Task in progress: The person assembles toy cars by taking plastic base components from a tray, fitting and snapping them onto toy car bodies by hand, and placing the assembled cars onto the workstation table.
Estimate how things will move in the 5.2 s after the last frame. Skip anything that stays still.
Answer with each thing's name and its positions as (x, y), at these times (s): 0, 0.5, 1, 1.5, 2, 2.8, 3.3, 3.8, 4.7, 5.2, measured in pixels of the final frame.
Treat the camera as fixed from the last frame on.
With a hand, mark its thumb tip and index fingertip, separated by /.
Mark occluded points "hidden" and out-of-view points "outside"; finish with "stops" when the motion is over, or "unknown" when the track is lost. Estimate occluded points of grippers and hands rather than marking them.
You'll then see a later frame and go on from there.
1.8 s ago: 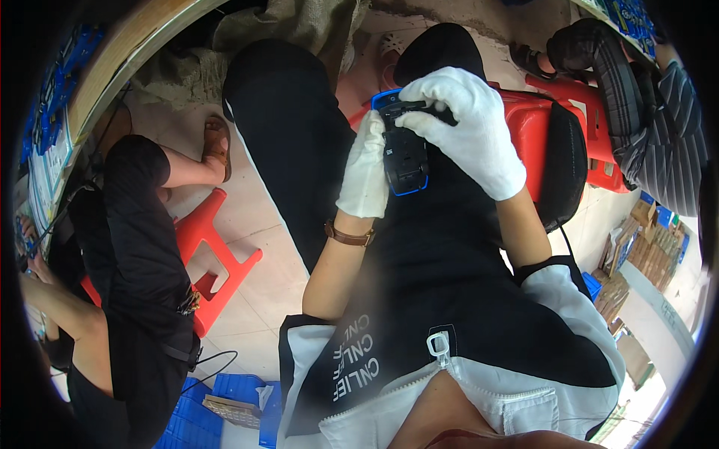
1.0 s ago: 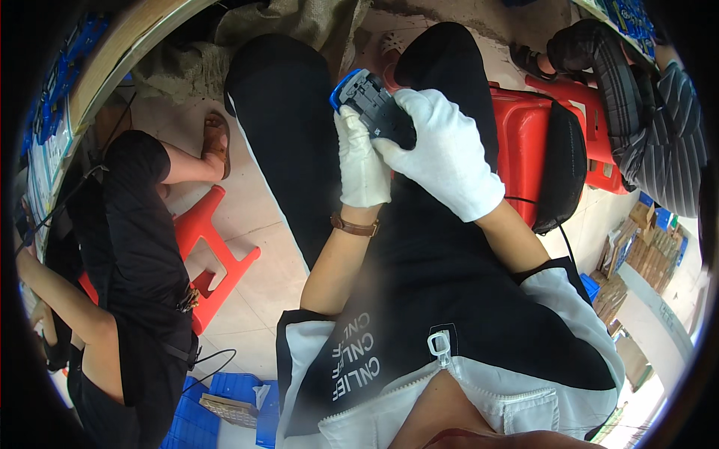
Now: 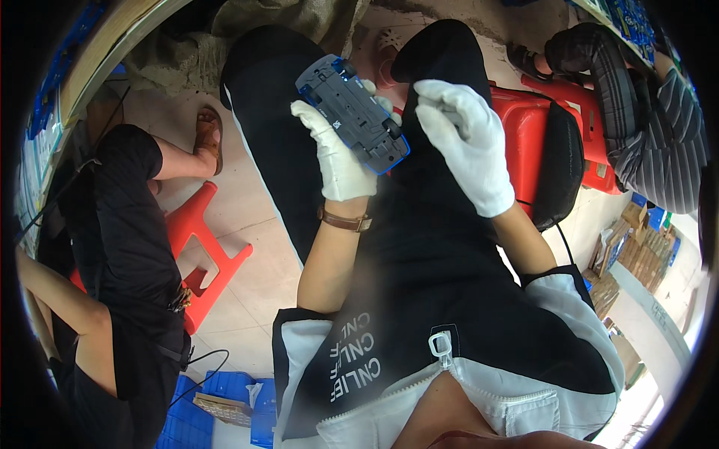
blue toy car body: (357, 119) (350, 117) (367, 115) (377, 115) (374, 125) (372, 130) (364, 130) (354, 132) (344, 137) (344, 139)
black plastic car base: (352, 114) (342, 118) (362, 122) (375, 118) (380, 129) (448, 93) (483, 92) (463, 90) (463, 151) (439, 179)
left hand: (284, 112)/(356, 82) (302, 105)/(356, 86) (310, 112)/(349, 82) (274, 138)/(343, 73) (293, 166)/(359, 87) (274, 126)/(361, 74) (262, 128)/(342, 74) (247, 139)/(328, 74) (227, 168)/(309, 81) (231, 163)/(318, 76)
right hand: (418, 119)/(426, 97) (401, 167)/(404, 142) (405, 152)/(397, 121) (410, 134)/(405, 109) (385, 157)/(410, 109) (439, 103)/(407, 85) (500, 87)/(439, 68) (501, 74)/(425, 69) (419, 185)/(434, 123) (412, 183)/(421, 145)

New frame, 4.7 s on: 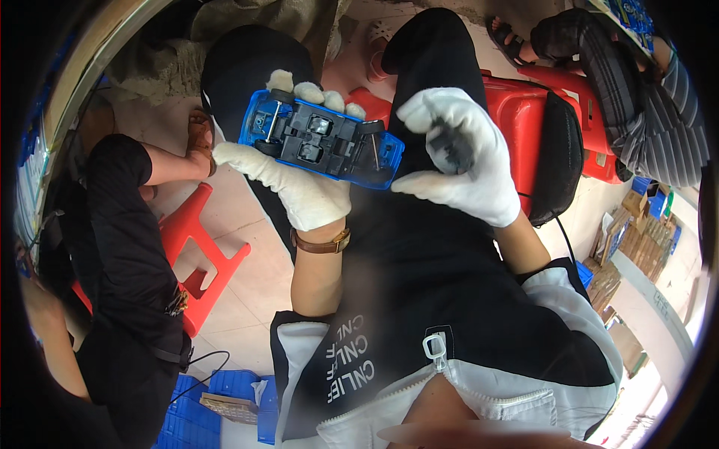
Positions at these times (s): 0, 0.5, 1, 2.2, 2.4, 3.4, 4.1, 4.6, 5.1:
blue toy car body: (322, 139) (324, 139) (338, 136) (342, 133) (341, 133) (333, 117) (341, 118) (348, 112) (346, 111)
black plastic car base: (449, 148) (426, 178) (410, 160) (431, 150) (437, 137) (342, 117) stops
left hand: (205, 179)/(284, 83) (210, 174)/(293, 76) (231, 140)/(316, 79) (232, 141)/(316, 75) (232, 135)/(316, 74) (249, 148)/(306, 70) (321, 106)/(300, 70) (312, 107)/(319, 76) (308, 102)/(324, 80)
right hand: (404, 186)/(416, 120) (398, 183)/(404, 144) (393, 184)/(405, 132) (402, 145)/(416, 121) (390, 159)/(416, 120) (346, 153)/(350, 79) (369, 132)/(367, 76) (389, 125)/(385, 93) (403, 115)/(389, 92)

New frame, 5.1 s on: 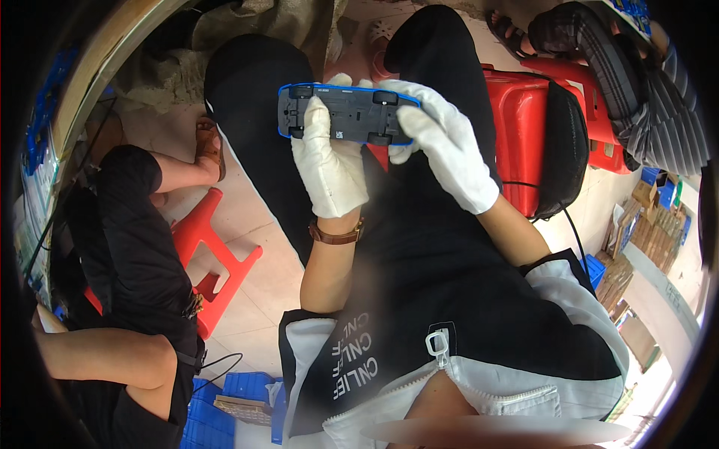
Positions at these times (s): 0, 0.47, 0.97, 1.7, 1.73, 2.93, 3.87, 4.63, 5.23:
blue toy car body: (348, 112) (340, 117) (354, 118) (62, 226) (57, 223) hidden hidden hidden hidden
black plastic car base: (349, 116) (339, 123) (351, 133) (66, 239) (60, 235) hidden hidden hidden hidden
left hand: (309, 105)/(324, 83) (289, 120)/(310, 93) (310, 125)/(311, 96) (43, 243)/(38, 215) (34, 228)/(32, 203) unknown
right hand: (401, 113)/(388, 91) (395, 129)/(384, 94) (381, 143)/(380, 101) (412, 117)/(404, 79) (419, 112)/(410, 77) (639, 33)/(646, 34) unknown

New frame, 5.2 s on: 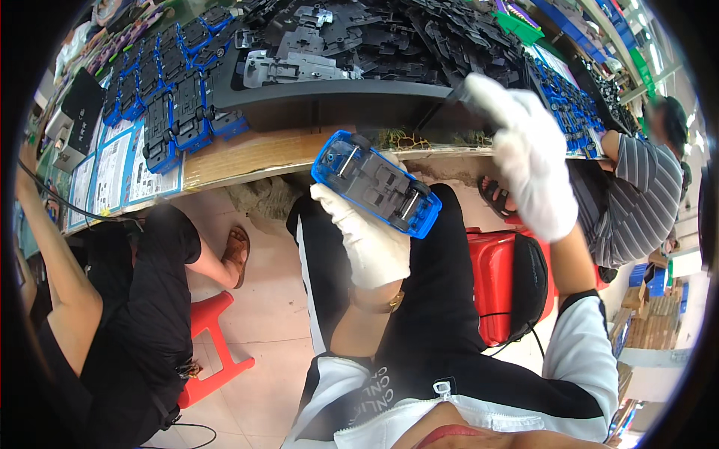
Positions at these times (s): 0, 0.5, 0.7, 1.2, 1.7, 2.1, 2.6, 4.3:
blue toy car body: (376, 184) (369, 187) (372, 181) (368, 181) (369, 190) (367, 193) (364, 193) (367, 226)
black plastic car base: (458, 103) (372, 184) (374, 181) (371, 181) (371, 192) (369, 195) (366, 197) (362, 231)
left hand: (310, 190)/(358, 150) (321, 214)/(363, 157) (330, 210)/(364, 162) (373, 183)/(360, 156) (351, 193)/(352, 163) (351, 195)/(350, 164) (346, 190)/(342, 163) (319, 215)/(337, 196)
right hand: (485, 137)/(476, 87) (388, 214)/(385, 156) (381, 213)/(378, 160) (419, 187)/(403, 155) (435, 189)/(410, 172) (424, 202)/(406, 171) (404, 217)/(399, 176) (384, 260)/(388, 214)

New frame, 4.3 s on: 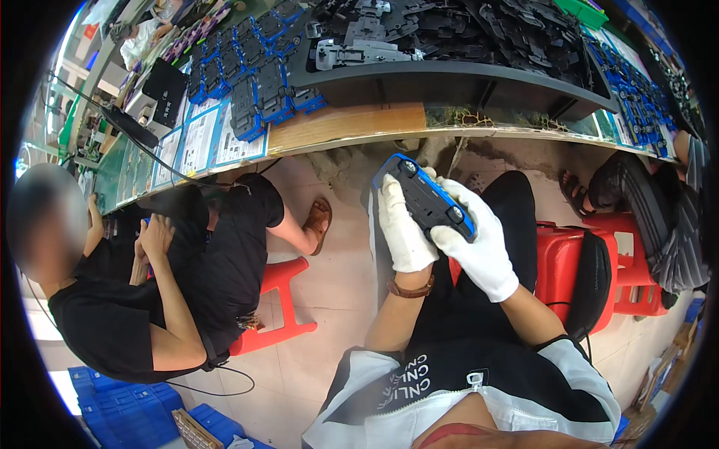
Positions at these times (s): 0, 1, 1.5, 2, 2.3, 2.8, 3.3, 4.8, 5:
blue toy car body: (430, 196) (427, 229) (427, 219) (227, 184) hidden hidden hidden (223, 122) (223, 122)
black plastic car base: (425, 201) (427, 231) (426, 221) (220, 188) hidden hidden hidden (221, 118) (221, 118)
blue toy car body: hidden hidden hidden hidden hidden (633, 121) (648, 130) (452, 165) (432, 167)
left hand: (386, 182)/(405, 168) (417, 205)/(410, 194) (425, 212)/(420, 201) (199, 184)/(200, 172) (204, 123)/(203, 120) (185, 114)/(182, 108) (494, 169)/(502, 143) (375, 190)/(414, 135) (353, 191)/(395, 137)
right hand: (441, 229)/(450, 187) (437, 235)/(434, 217) (441, 223)/(440, 213) (502, 208)/(496, 197) (577, 178)/(573, 168) (634, 141)/(644, 140) (646, 178)/(653, 172) (487, 213)/(502, 201) (574, 180)/(583, 167)

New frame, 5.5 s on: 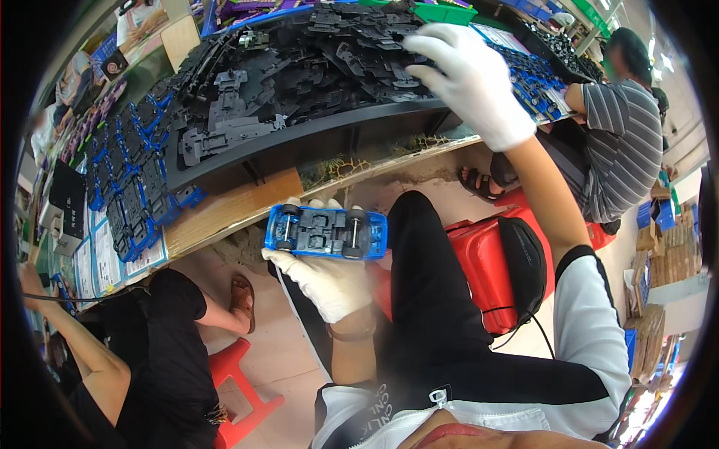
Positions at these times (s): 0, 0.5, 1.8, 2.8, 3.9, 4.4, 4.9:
blue toy car body: (326, 231) (313, 235) (319, 231) (304, 239) (213, 296) hidden hidden
black plastic car base: hidden hidden (351, 156) (307, 242) (208, 300) hidden hidden
left hand: (258, 256)/(287, 203) (250, 256)/(282, 209) (255, 249)/(292, 202) (282, 235)/(277, 211) (179, 302)/(194, 274) (105, 227)/(106, 234) (85, 230)/(80, 222)
right hand: (418, 67)/(420, 49) (419, 63)/(409, 51) (374, 202)/(370, 157) (354, 235)/(346, 210) (369, 257)/(357, 227) (456, 173)/(449, 161) (529, 117)/(539, 110)

